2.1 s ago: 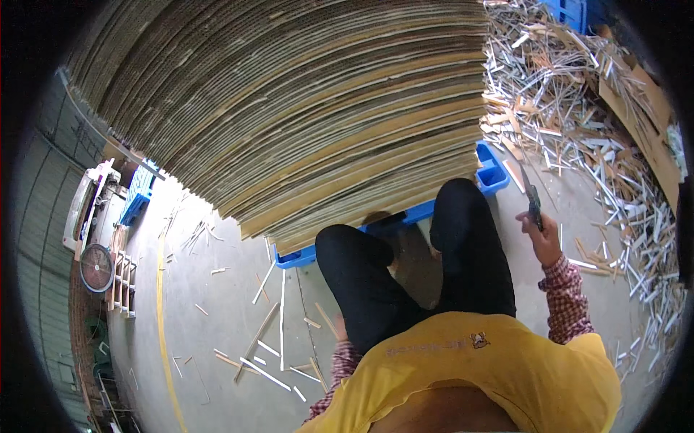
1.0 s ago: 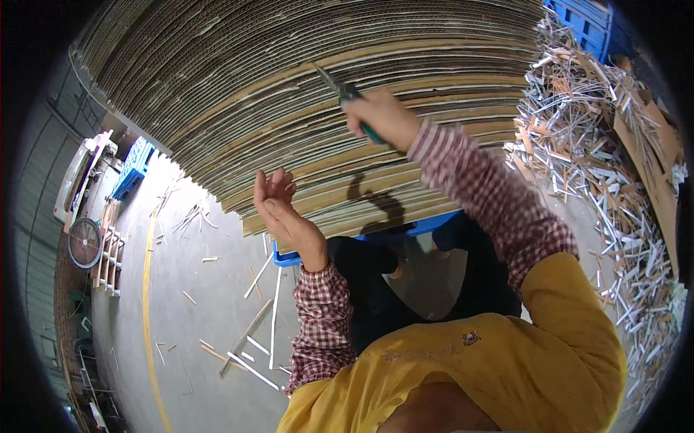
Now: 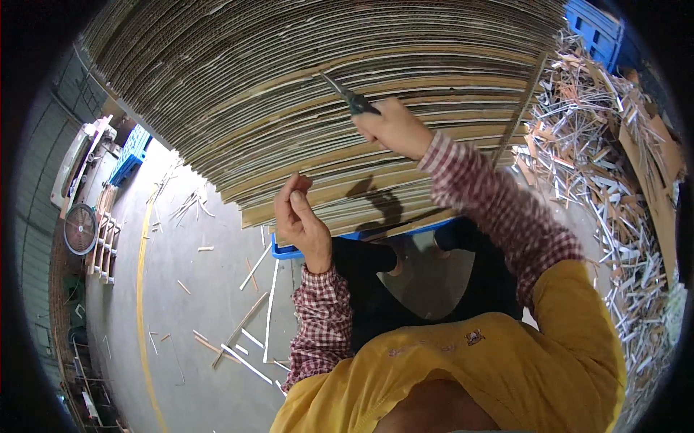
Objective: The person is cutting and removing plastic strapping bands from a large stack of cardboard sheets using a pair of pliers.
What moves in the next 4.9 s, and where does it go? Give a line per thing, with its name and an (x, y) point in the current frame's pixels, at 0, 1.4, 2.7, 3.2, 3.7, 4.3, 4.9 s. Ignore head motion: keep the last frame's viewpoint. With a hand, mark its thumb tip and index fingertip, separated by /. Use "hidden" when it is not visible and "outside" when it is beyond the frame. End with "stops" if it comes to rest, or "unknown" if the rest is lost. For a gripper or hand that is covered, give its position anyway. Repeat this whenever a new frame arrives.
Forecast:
green-handled pliers: (355, 101) (433, 245) (397, 103) (430, 252) (362, 104) (422, 242) (372, 111)
cardboard trim strips: (428, 216) (420, 176) (406, 201) (409, 222) (399, 218) (396, 214) (400, 221)
left hand: (297, 193)/(298, 178) (375, 165)/(378, 137) (306, 153)/(316, 131) (352, 162)/(364, 142) (344, 103)/(346, 83) (424, 249)/(423, 229) (348, 126)/(350, 109)
right hand: (360, 123)/(378, 140) (427, 253)/(423, 235) (395, 119)/(399, 133) (428, 269)/(418, 253) (355, 97)/(364, 124) (421, 252)/(415, 234) (368, 110)/(375, 134)

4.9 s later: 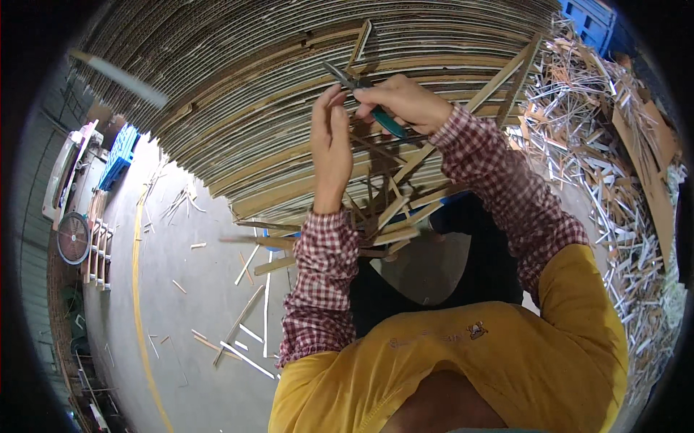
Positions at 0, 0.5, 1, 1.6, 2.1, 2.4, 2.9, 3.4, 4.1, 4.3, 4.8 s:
green-handled pliers: (361, 92) (359, 116) (453, 189) (416, 159) (466, 232) (377, 102) (354, 90) (473, 220) (428, 168) (361, 104) (348, 96)
cardboard trim strips: (393, 211) (393, 211) (393, 211) (394, 192) (405, 207) (401, 217) (401, 217) (420, 193) (411, 206) (406, 211) (406, 211)
left hand: (337, 108)/(338, 91) (357, 163)/(347, 150) (370, 153)/(373, 142) (324, 180)/(333, 149) (382, 202)/(393, 193) (331, 167)/(322, 142) (341, 89)/(353, 78) (452, 226)/(450, 195) (403, 182)/(398, 164) (350, 149)/(346, 126) (334, 100)/(349, 88)
right hand: (357, 91)/(365, 115) (359, 138)/(365, 143) (469, 212)/(461, 203) (401, 180)/(408, 168) (477, 251)/(475, 242) (376, 117)/(380, 130) (351, 98)/(366, 115) (468, 238)/(466, 236) (438, 193)/(435, 192) (356, 101)/(366, 123) (344, 104)/(363, 124)

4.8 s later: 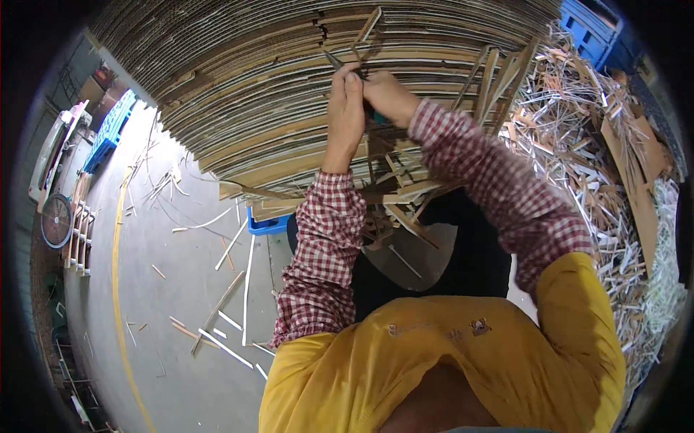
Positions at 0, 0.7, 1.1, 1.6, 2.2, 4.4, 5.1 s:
green-handled pliers: (351, 76) (461, 254) (363, 100) (441, 216) (354, 99) (412, 100) (397, 229)
cardboard trim strips: (401, 193) (431, 186) (405, 191) (401, 185) (389, 174) (389, 174) (394, 190)
left hand: (339, 77)/(352, 69) (438, 192)/(441, 171) (341, 135)/(335, 115) (396, 173)/(403, 166) (335, 139)/(342, 123) (383, 127)/(372, 130) (338, 184)/(342, 182)
right hand: (346, 83)/(363, 104) (468, 269)/(465, 258) (356, 103)/(363, 121) (453, 234)/(446, 226) (353, 117)/(367, 132) (421, 121)/(414, 127) (389, 240)/(386, 233)

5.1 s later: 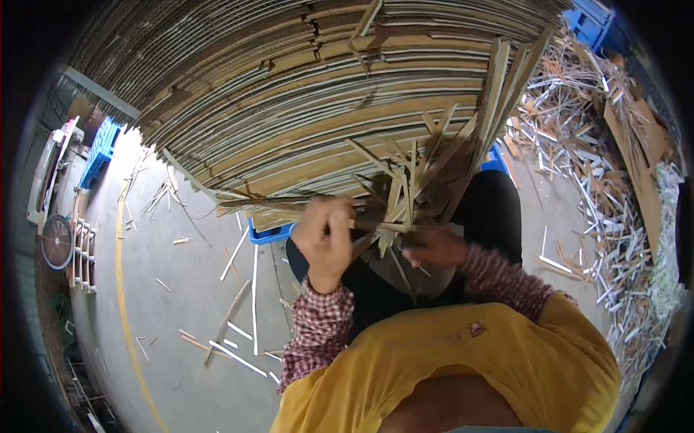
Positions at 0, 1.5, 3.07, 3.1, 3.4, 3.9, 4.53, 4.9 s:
green-handled pliers: (408, 240) (380, 117) (422, 239) (426, 245) (406, 142) (358, 113) (448, 247) (366, 110)
cardboard trim strips: (403, 200) (412, 197) (408, 189) (408, 196) (408, 206) (408, 206) (421, 208) (407, 205)
left hand: (344, 204)/(348, 200) (339, 132)/(344, 113) (373, 162)/(369, 146) (381, 166)/(379, 150) (342, 146)/(351, 136) (355, 109)/(360, 98) (398, 173)/(390, 157) (353, 188)/(350, 179)
right hand: (401, 255)/(397, 244) (381, 126)/(384, 139) (410, 220)/(410, 206) (420, 235)/(417, 215) (414, 160)/(415, 169) (352, 115)/(381, 134) (453, 264)/(448, 255) (365, 115)/(369, 131)

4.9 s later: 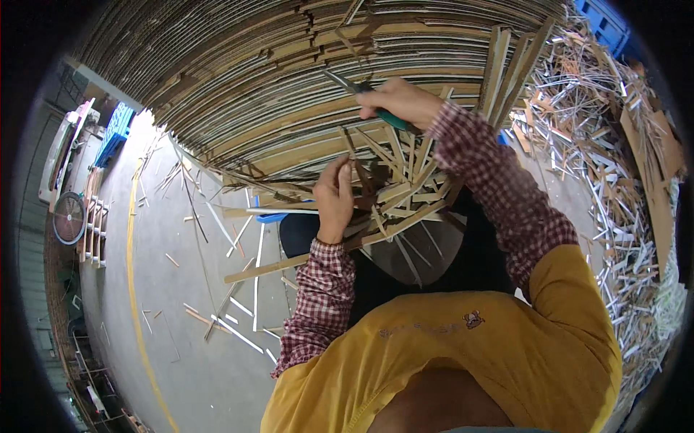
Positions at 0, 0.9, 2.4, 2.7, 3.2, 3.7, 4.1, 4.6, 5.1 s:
green-handled pliers: (363, 94) (352, 92) (355, 99) (421, 171) (403, 138) (410, 205) (378, 114) (356, 101) (466, 226)
cardboard trim strips: (403, 186) (403, 186) (403, 186) (394, 166) (405, 193) (400, 185) (399, 196) (399, 196) (412, 189)
left hand: (349, 169)/(348, 161) (346, 93)/(350, 79) (350, 94)/(360, 87) (406, 205)/(407, 186) (358, 153)/(364, 149) (390, 189)/(388, 180) (343, 129)/(348, 121) (361, 110)/(362, 101) (405, 168)/(403, 154)
right hand: (361, 99)/(366, 114) (353, 97)/(375, 117) (352, 104)/(358, 123) (423, 193)/(420, 187) (411, 167)/(413, 166) (404, 208)/(403, 204) (376, 123)/(380, 135) (354, 111)/(363, 129) (463, 233)/(464, 231)

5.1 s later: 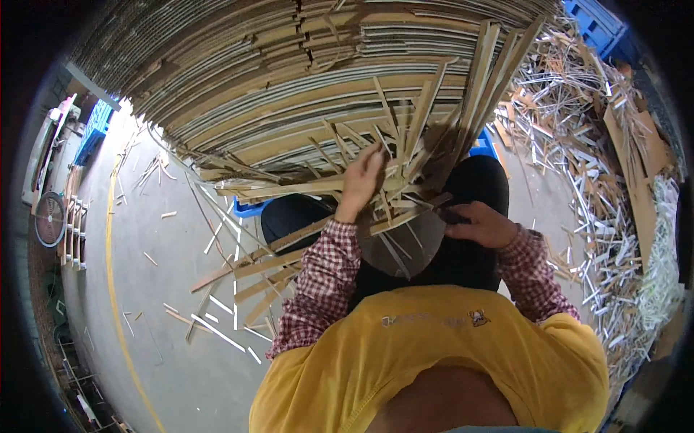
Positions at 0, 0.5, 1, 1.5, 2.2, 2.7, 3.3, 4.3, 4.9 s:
green-handled pliers: (450, 216) (346, 102) (336, 100) (357, 114) (394, 183) (387, 139) (337, 104) (368, 114) (412, 180)
cardboard trim strips: (395, 179) (378, 187) (378, 187) (378, 187) (373, 161) (386, 188) (386, 188) (386, 188) (383, 172)
left hand: (388, 158)/(385, 144) (333, 109)/(335, 98) (351, 119)/(353, 116) (324, 124)/(324, 119) (399, 214)/(395, 193) (345, 147)/(356, 143) (341, 106)/(346, 102) (335, 141)/(341, 135) (363, 148)/(365, 133)
right hand: (446, 223)/(448, 222) (341, 106)/(350, 123) (346, 124)/(358, 136) (354, 122)/(362, 136) (388, 194)/(384, 190) (387, 161)/(390, 163) (340, 114)/(351, 126) (362, 123)/(367, 138) (412, 191)/(412, 182)

